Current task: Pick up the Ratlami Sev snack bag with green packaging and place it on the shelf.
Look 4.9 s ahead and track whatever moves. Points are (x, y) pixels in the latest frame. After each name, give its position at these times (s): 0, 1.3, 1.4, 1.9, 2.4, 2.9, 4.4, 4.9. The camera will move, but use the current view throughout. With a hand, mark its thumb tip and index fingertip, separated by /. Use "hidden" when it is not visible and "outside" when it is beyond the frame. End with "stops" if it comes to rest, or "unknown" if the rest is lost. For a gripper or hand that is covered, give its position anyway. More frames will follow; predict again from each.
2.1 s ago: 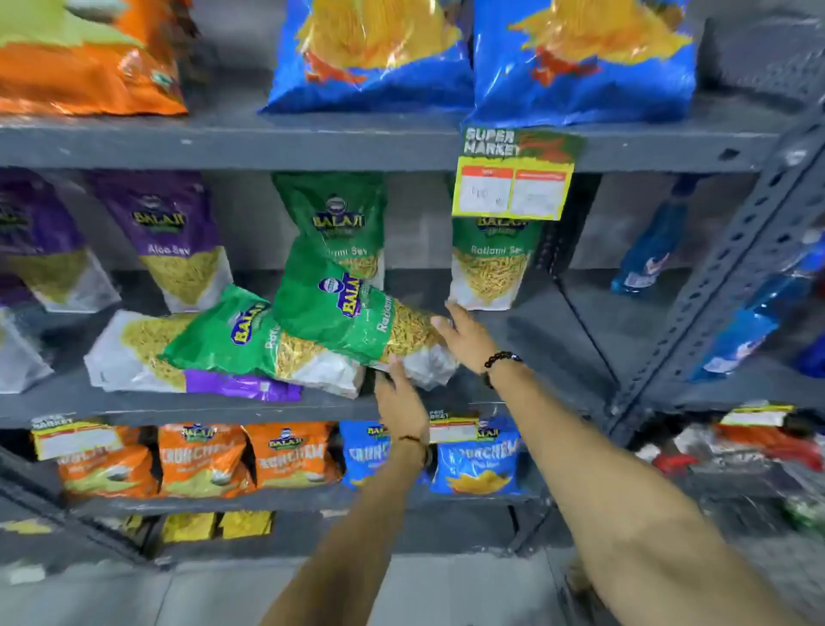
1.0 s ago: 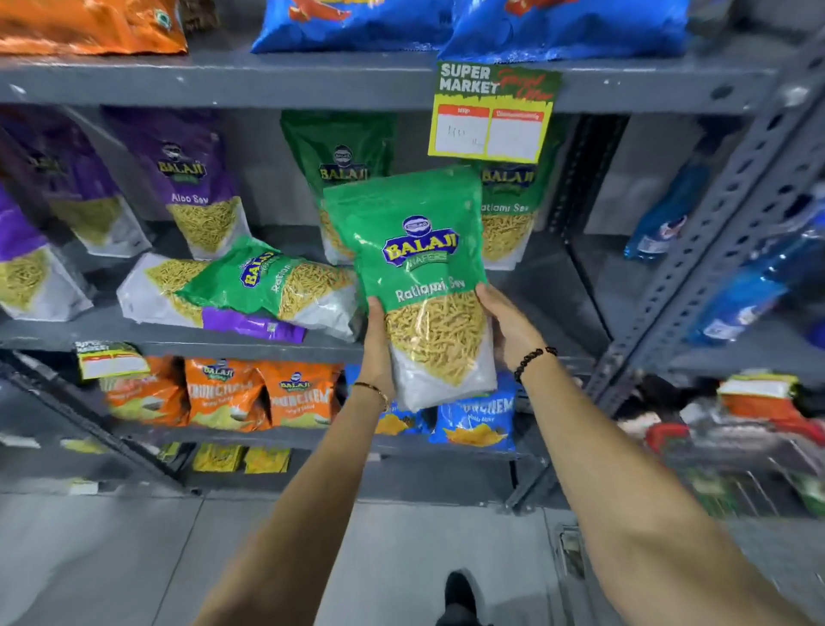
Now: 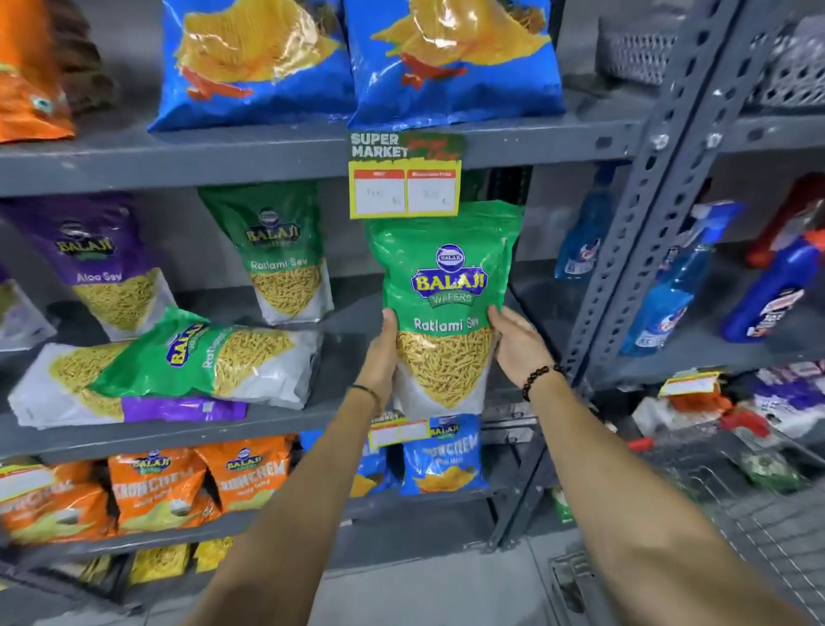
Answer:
green Ratlami Sev snack bag: (445, 310) (459, 289) stops
green Ratlami Sev snack bag: (213, 361) (213, 361) (202, 363) (220, 356) (223, 350) (154, 361) (289, 295) (280, 296)
left hand: (395, 308)/(424, 322) (255, 391)/(282, 406) (218, 383)/(247, 399) (195, 365)/(234, 365) (181, 358)/(225, 375) (93, 358)/(156, 369) (237, 316)/(245, 308) (105, 348)/(120, 347)
right hand: (485, 315)/(478, 309) (356, 349)/(368, 354) (318, 341)/(340, 341) (247, 316)/(273, 320) (263, 338)/(276, 341) (231, 394)/(229, 385) (343, 321)/(355, 316) (238, 393)/(238, 395)

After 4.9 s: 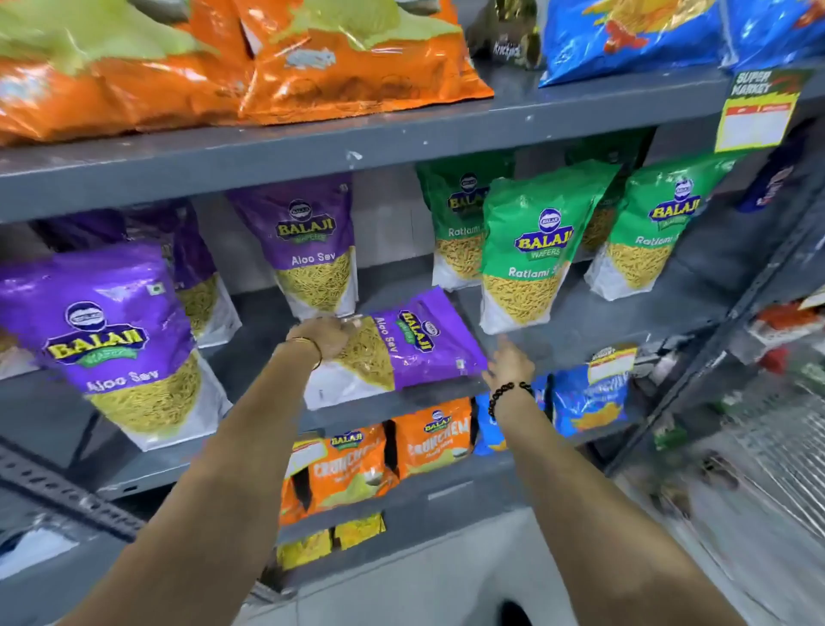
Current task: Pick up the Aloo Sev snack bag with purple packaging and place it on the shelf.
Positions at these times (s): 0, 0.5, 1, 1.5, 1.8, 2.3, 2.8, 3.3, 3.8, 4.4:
purple Aloo Sev snack bag: (391, 350) (379, 363) (366, 345) (336, 328) (337, 311) (332, 295) (329, 302) (328, 303) (325, 300) (320, 300)
left hand: (359, 320)/(347, 323) (349, 345)/(331, 350) (343, 387)/(347, 381) (308, 388)/(334, 369) (320, 367)/(326, 352) (323, 371)/(306, 352) (322, 384)/(304, 373) (319, 385)/(303, 372) (316, 382)/(303, 369) (312, 383)/(298, 374)
right hand: (498, 344)/(486, 348) (417, 358)/(416, 368) (407, 341)/(408, 337) (413, 322)/(393, 303) (392, 306)/(400, 298) (378, 346)/(377, 321) (357, 372)/(368, 340) stops

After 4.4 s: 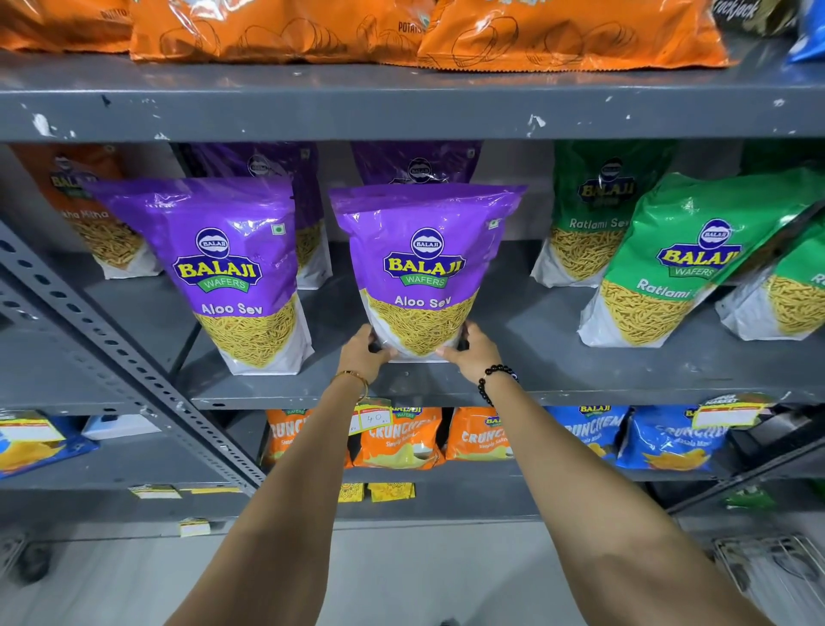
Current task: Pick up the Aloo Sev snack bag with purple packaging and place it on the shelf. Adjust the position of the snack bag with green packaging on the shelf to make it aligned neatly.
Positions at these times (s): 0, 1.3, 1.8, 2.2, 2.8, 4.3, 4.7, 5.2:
green Ratlami Sev snack bag: (675, 263) (675, 263) (675, 263) (675, 263) (675, 263) (675, 263) (656, 264) (633, 265)
left hand: (393, 351)/(380, 337) (250, 378)/(232, 354) (248, 365)/(238, 354) (247, 366)/(238, 355) (245, 368)/(238, 353) (603, 348)/(567, 327) (622, 344)/(586, 330) (595, 344)/(568, 333)
right hand: (435, 349)/(453, 326) (284, 374)/(321, 346) (287, 362)/(304, 346) (287, 364)/(301, 348) (289, 364)/(301, 351) (648, 343)/(678, 320) (645, 337)/(665, 313) (629, 343)/(642, 319)

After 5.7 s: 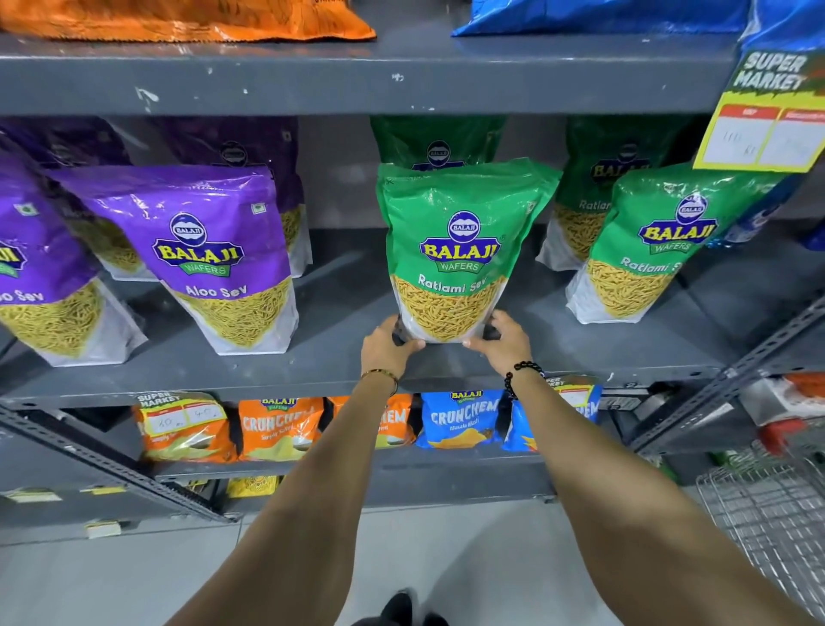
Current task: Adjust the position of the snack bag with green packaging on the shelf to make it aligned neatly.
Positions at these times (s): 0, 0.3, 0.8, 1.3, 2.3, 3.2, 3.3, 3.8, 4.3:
left hand: (423, 339)/(406, 324) (420, 339)/(404, 326) (421, 338)/(403, 325) (422, 339)/(404, 326) (504, 379)/(492, 353) (605, 319)/(572, 306) stops
right hand: (462, 342)/(477, 321) (462, 340)/(473, 319) (461, 339)/(474, 321) (463, 339)/(474, 319) (565, 360)/(602, 342) (620, 319)/(641, 293) (623, 325)/(635, 296) (626, 329)/(637, 296) (632, 329)/(639, 297)

